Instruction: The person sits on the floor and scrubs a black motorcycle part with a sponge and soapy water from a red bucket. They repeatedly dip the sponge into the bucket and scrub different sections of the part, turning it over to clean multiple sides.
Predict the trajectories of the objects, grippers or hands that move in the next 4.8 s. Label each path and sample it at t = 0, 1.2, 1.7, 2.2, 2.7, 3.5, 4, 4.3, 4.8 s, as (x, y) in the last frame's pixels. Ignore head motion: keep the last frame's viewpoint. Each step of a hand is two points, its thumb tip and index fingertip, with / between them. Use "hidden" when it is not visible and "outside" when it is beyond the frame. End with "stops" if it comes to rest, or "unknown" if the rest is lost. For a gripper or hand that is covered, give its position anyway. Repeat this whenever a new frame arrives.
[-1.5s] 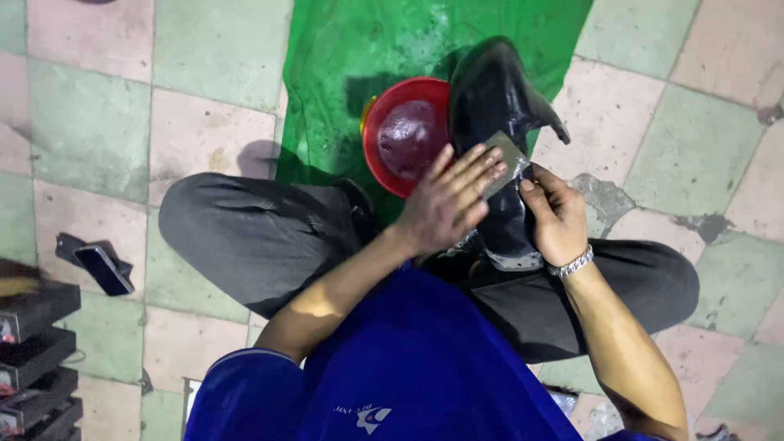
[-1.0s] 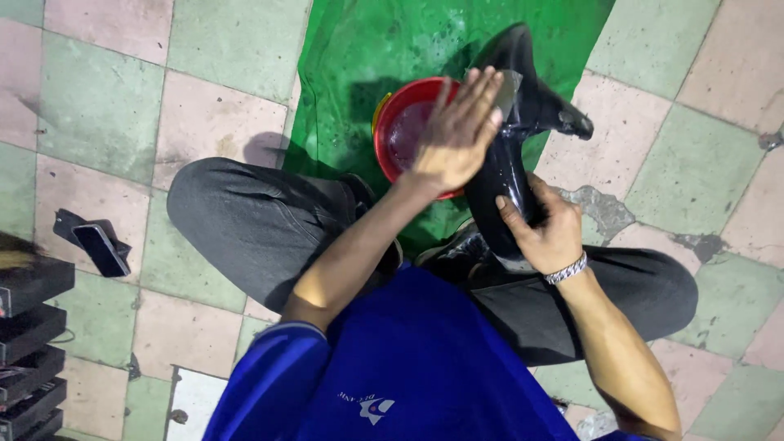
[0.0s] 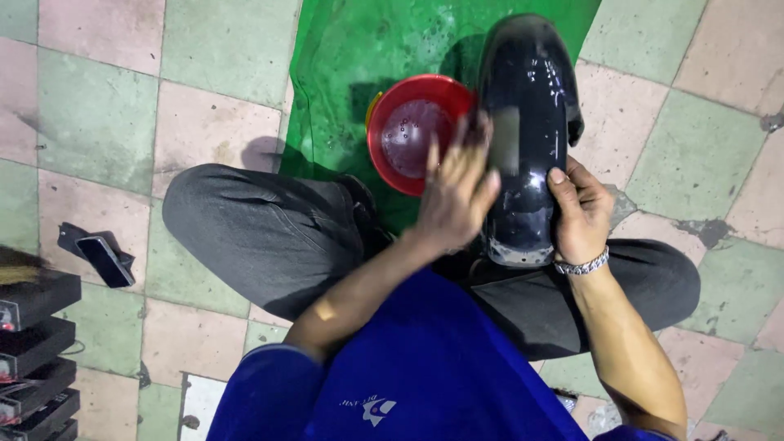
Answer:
black motorcycle fender: (529, 141) (416, 156) (399, 124) (401, 130) (405, 130) (411, 141) (423, 152) (428, 154) (442, 151)
left hand: (497, 181)/(488, 127) (412, 126)/(388, 83) (373, 103)/(337, 92) (383, 117)/(344, 104) (389, 123)/(354, 115) (412, 131)/(374, 102) (420, 129)/(383, 102) (428, 128)/(397, 110) (435, 131)/(407, 113)
right hand: (555, 172)/(550, 154) (487, 202)/(485, 152) (449, 136)/(480, 100) (459, 133)/(472, 118) (424, 143)/(426, 134) (404, 206)/(443, 122) (411, 217)/(455, 123) (423, 218)/(465, 128) (439, 215)/(472, 146)

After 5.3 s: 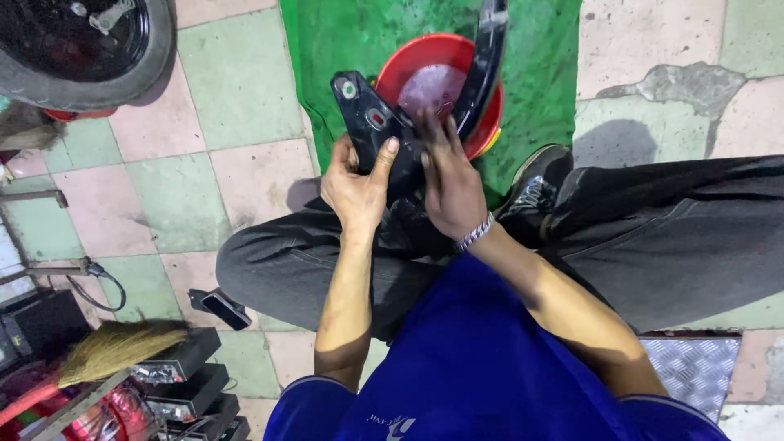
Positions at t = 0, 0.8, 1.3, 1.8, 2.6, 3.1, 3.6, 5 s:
black motorcycle fender: (408, 149) (444, 178) (444, 166) (443, 157) (451, 160) stops
thin gray scrubbing sponge: hidden (474, 138) hidden hidden hidden (473, 155) hidden hidden
left hand: (393, 141)/(358, 135) (436, 178)/(415, 156) (451, 187)/(397, 141) (459, 187)/(424, 123) (465, 189)/(427, 128) (461, 193)/(434, 128) stops
right hand: (430, 163)/(432, 120) (465, 169)/(455, 145) (465, 169)/(458, 145) (470, 175)/(463, 144) (482, 156)/(480, 131) (478, 173)/(475, 143) (478, 172)/(475, 144) (476, 165)/(472, 137)

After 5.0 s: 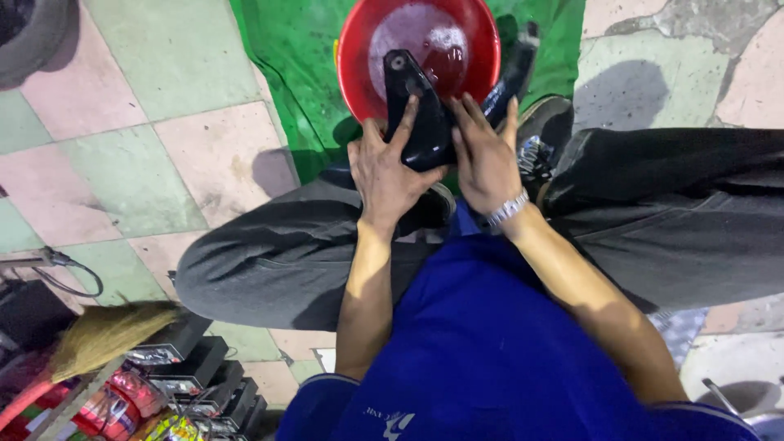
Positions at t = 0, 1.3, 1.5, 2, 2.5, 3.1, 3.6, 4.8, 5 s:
thin gray scrubbing sponge: hidden hidden hidden hidden (467, 118) (503, 127) (489, 121) (473, 114) (466, 105)
right hand: (461, 137)/(455, 103) (480, 162)/(464, 102) (477, 147)/(465, 104) (477, 158)/(469, 111) (477, 151)/(468, 116) (502, 133)/(529, 131) (474, 124)/(478, 101) (458, 124)/(455, 113) (455, 118)/(454, 112)

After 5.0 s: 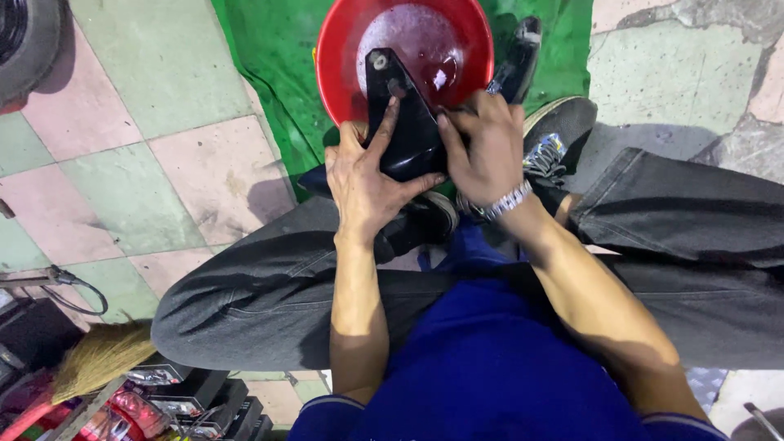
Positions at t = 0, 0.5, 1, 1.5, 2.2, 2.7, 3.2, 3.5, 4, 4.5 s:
thin gray scrubbing sponge: (456, 114) (467, 129) (451, 101) (464, 125) (489, 102) (505, 95) (479, 128) (480, 133) (488, 130) (518, 93)
right hand: (444, 129)/(444, 123) (449, 140)/(443, 121) (433, 118)/(435, 111) (443, 136)/(439, 118) (468, 125)/(466, 106) (490, 134)/(476, 108) (474, 146)/(465, 120) (476, 152)/(466, 121) (479, 151)/(473, 117) (494, 122)/(487, 95)

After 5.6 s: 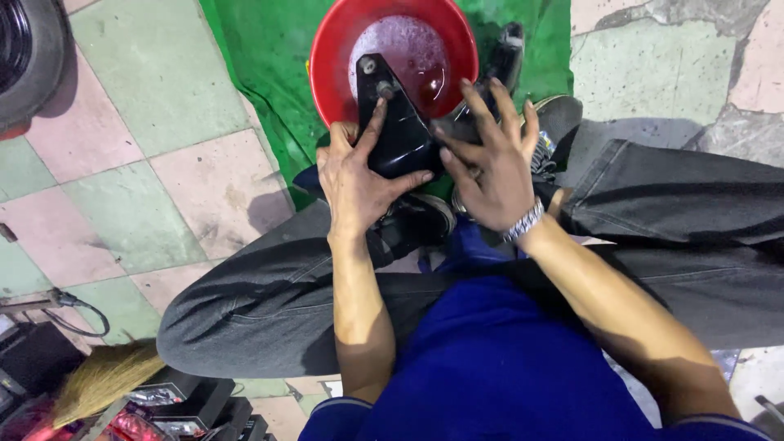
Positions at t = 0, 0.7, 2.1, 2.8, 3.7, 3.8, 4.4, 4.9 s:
thin gray scrubbing sponge: (463, 129) (453, 127) hidden (439, 134) (468, 100) (471, 96) (488, 92) (439, 138)
left hand: (430, 182)/(385, 97) (427, 183)/(385, 98) (425, 185)/(378, 102) (425, 183)/(377, 102) (425, 184)/(380, 101) (425, 184)/(379, 101) (425, 181)/(361, 99) (427, 179)/(363, 96)
right hand: (444, 153)/(434, 131) (441, 147)/(434, 132) (467, 143)/(454, 121) (454, 161)/(436, 128) (457, 157)/(441, 125) (472, 142)/(453, 111) (479, 141)/(465, 116) (457, 163)/(446, 140)

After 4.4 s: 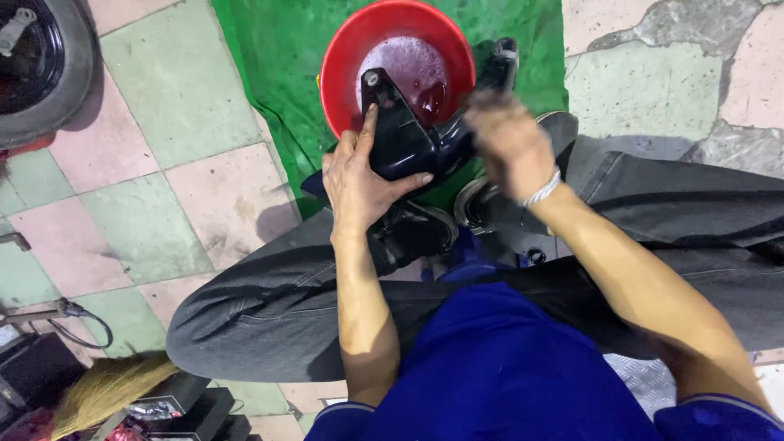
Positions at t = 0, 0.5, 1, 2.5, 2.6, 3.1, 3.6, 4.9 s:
black motorcycle fender: (414, 145) (412, 143) (416, 141) (408, 139) (411, 141) (401, 141) (411, 147) (326, 162)
thin gray scrubbing sponge: (488, 100) (441, 142) (471, 98) (450, 114) (459, 125) (447, 117) hidden (369, 115)
left hand: (428, 183)/(369, 104) (430, 181)/(372, 101) (431, 182)/(373, 102) (427, 182)/(373, 101) (426, 183)/(372, 101) (421, 182)/(366, 104) (425, 191)/(371, 108) (344, 195)/(269, 129)
right hand: (479, 146)/(466, 122) (458, 167)/(448, 144) (468, 133)/(458, 111) (434, 137)/(428, 90) (440, 150)/(431, 103) (430, 146)/(421, 98) (478, 144)/(456, 129) (366, 179)/(342, 132)

